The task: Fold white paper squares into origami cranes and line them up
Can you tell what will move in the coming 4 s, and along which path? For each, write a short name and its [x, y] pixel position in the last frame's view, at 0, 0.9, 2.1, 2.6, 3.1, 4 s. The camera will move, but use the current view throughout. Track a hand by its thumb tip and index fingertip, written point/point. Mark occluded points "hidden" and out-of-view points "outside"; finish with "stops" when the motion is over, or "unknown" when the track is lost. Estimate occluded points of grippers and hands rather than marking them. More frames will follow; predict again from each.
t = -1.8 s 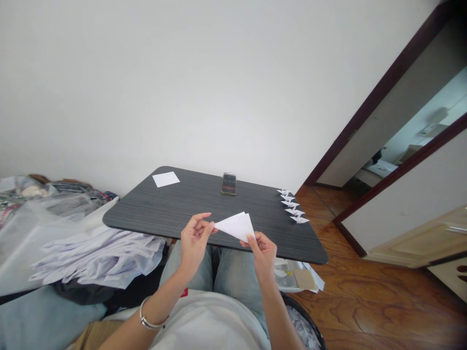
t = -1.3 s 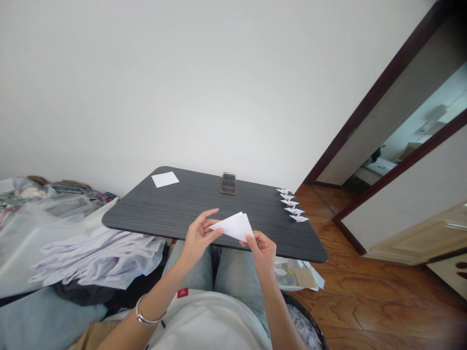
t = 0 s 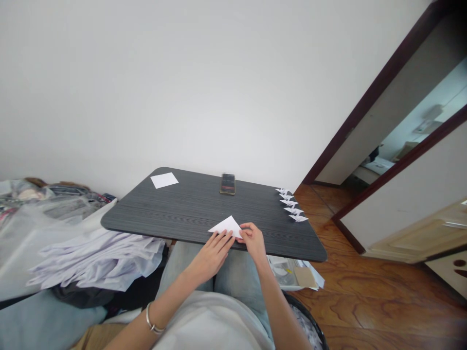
right hand: [239, 230]/[241, 228] [254, 234]/[249, 229] [232, 258]/[235, 239] [233, 260]/[236, 240] [230, 258]/[233, 238] [231, 257]/[235, 238]

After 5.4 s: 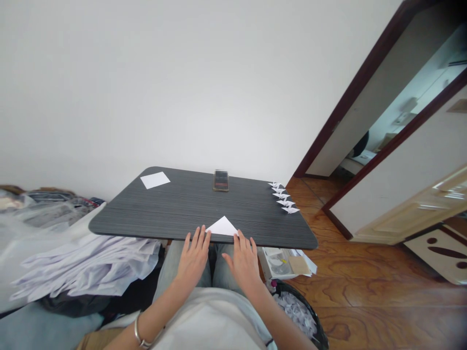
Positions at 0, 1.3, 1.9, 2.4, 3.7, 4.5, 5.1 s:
left hand: [206, 248]/[211, 231] [220, 253]/[225, 235] [200, 250]/[208, 233] [195, 250]/[204, 234] [209, 247]/[222, 236] [194, 250]/[207, 236] [196, 253]/[205, 236]
right hand: [227, 251]/[234, 235] [226, 255]/[227, 235] [224, 256]/[225, 235] [232, 255]/[239, 236] [227, 255]/[225, 235] [237, 252]/[235, 237] [243, 256]/[241, 237]

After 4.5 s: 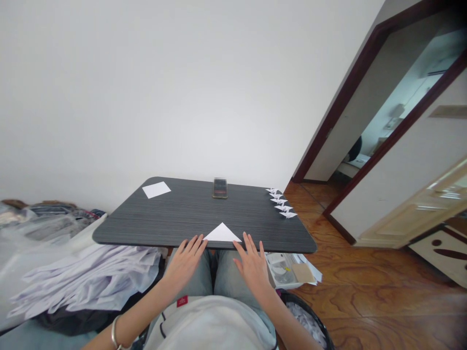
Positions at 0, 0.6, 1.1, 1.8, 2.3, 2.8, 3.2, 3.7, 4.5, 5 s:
white paper square: [222, 233] [222, 234] [223, 234] [224, 221] [224, 218] [223, 219] [224, 214] stops
left hand: [195, 255]/[207, 241] [197, 259]/[205, 242] [214, 248]/[219, 233] [217, 224]/[220, 221] [221, 221]/[223, 220] [219, 218]/[221, 221] [214, 215]/[217, 217] [211, 212]/[215, 212] [217, 217]/[217, 219] [220, 219]/[222, 216]
right hand: [237, 257]/[234, 242] [243, 261]/[240, 242] [241, 262]/[241, 242] [240, 251]/[247, 233] [229, 220]/[225, 221] [231, 220]/[227, 221] [241, 214]/[237, 214] [241, 215]/[237, 218] [237, 215]/[236, 218] [231, 220]/[232, 223]

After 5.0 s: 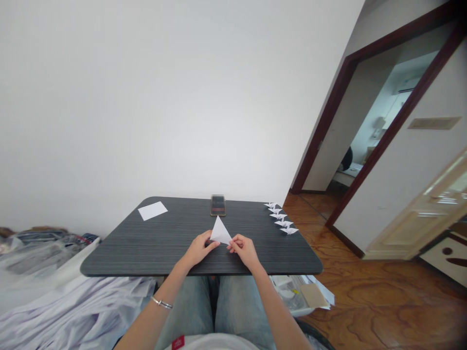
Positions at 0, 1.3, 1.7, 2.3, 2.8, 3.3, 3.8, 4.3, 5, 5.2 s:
white paper square: [220, 232] [218, 243] [220, 237] [221, 239] [221, 240] [222, 244] [222, 253] [228, 262] [228, 266] [227, 267]
left hand: [218, 242]/[221, 238] [212, 241]/[215, 240] [211, 234]/[212, 232] [215, 239]/[216, 235] [215, 239]/[216, 236] [212, 240]/[215, 240] [202, 236]/[204, 239] [226, 259]/[226, 255] [229, 258]/[222, 269] [230, 259]/[223, 269]
right hand: [230, 241]/[231, 245] [227, 238]/[227, 244] [233, 236]/[235, 243] [230, 240]/[234, 246] [231, 240]/[234, 245] [234, 241]/[231, 238] [238, 248]/[233, 250] [244, 254]/[237, 253] [239, 252]/[238, 259] [238, 250]/[238, 260]

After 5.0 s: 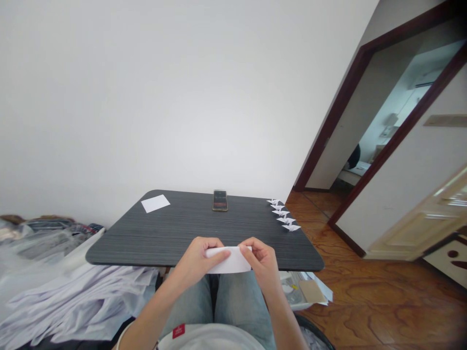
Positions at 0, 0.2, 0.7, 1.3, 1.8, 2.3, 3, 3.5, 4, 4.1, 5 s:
left hand: [231, 253]/[223, 263] [231, 253]/[225, 263] [230, 249]/[227, 259] [232, 253]/[227, 263] [230, 250]/[224, 261] [231, 248]/[225, 253] [231, 245]/[224, 254] stops
right hand: [241, 246]/[239, 253] [240, 245]/[239, 254] [239, 246]/[238, 256] [240, 246]/[239, 256] [239, 246]/[238, 254] [239, 247]/[239, 256] [240, 247]/[240, 241] [239, 249]/[239, 244] [238, 248]/[237, 250] [237, 248]/[236, 249] [240, 245]/[239, 244]

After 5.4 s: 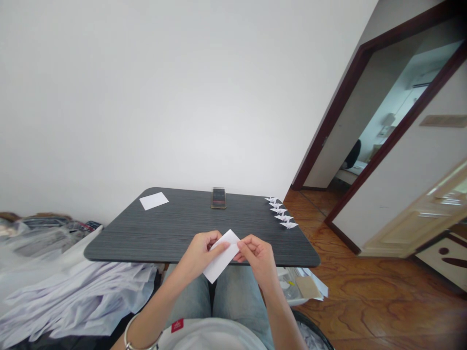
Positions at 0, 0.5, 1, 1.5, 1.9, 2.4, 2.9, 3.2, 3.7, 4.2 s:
white paper square: [222, 256] [218, 261] [220, 256] [223, 251] [223, 246] [233, 248] [236, 243] [234, 246] [230, 249] [231, 255]
left hand: [231, 243]/[223, 252] [225, 234]/[222, 247] [224, 237]/[221, 249] [223, 239]/[215, 250] [222, 238]/[221, 243] [223, 242]/[219, 251] [227, 244]/[222, 246] [221, 238]/[215, 253] [229, 242]/[222, 248] [227, 241]/[224, 254]
right hand: [237, 242]/[237, 249] [232, 246]/[233, 255] [236, 243]/[237, 252] [240, 240]/[240, 248] [237, 240]/[237, 248] [242, 239]/[240, 245] [247, 236]/[244, 242] [251, 234]/[250, 244] [245, 236]/[246, 247] [238, 243]/[238, 252]

